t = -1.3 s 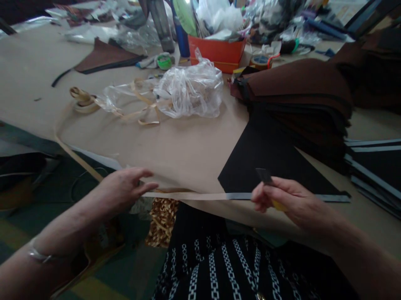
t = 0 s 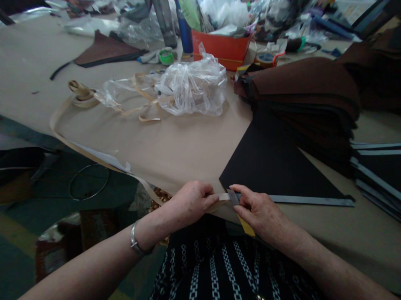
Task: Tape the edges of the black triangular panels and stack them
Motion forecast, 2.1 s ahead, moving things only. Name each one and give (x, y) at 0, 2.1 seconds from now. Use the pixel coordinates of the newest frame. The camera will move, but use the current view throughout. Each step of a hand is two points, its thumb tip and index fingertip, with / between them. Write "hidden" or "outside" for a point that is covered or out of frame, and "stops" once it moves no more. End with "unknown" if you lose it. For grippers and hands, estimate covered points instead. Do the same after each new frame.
black triangular panel: (269, 163) (295, 209)
long beige tape strip: (221, 197) (253, 192)
left hand: (216, 198)/(207, 207) (253, 197)/(242, 204)

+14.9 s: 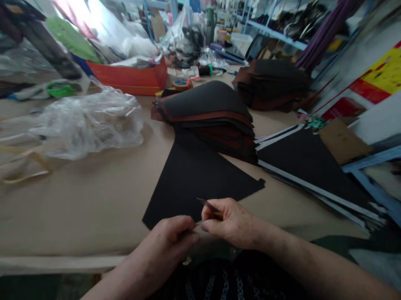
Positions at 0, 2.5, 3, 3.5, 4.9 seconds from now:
long beige tape strip: (198, 226) (118, 264) (111, 266) (73, 275) (148, 248)
yellow-handled knife: (212, 208) hidden hidden (178, 213) (174, 248)
right hand: (204, 229)/(209, 228) (249, 190)/(253, 191) (249, 191)/(253, 190) (172, 211)/(174, 221) (172, 247)/(159, 231)

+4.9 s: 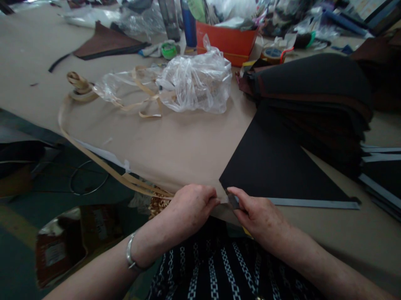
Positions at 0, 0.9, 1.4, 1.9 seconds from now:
black triangular panel: (273, 165) (264, 164) (271, 176) (273, 211)
long beige tape strip: (221, 200) (225, 205) (243, 194) (251, 187)
yellow-handled knife: (239, 211) (326, 191) hidden hidden
left hand: (219, 200)/(211, 208) (217, 205)/(213, 216) (237, 192)/(233, 201) (247, 185)/(238, 194)
right hand: (238, 210)/(227, 191) (321, 190)/(312, 192) (328, 202)/(331, 207) unknown

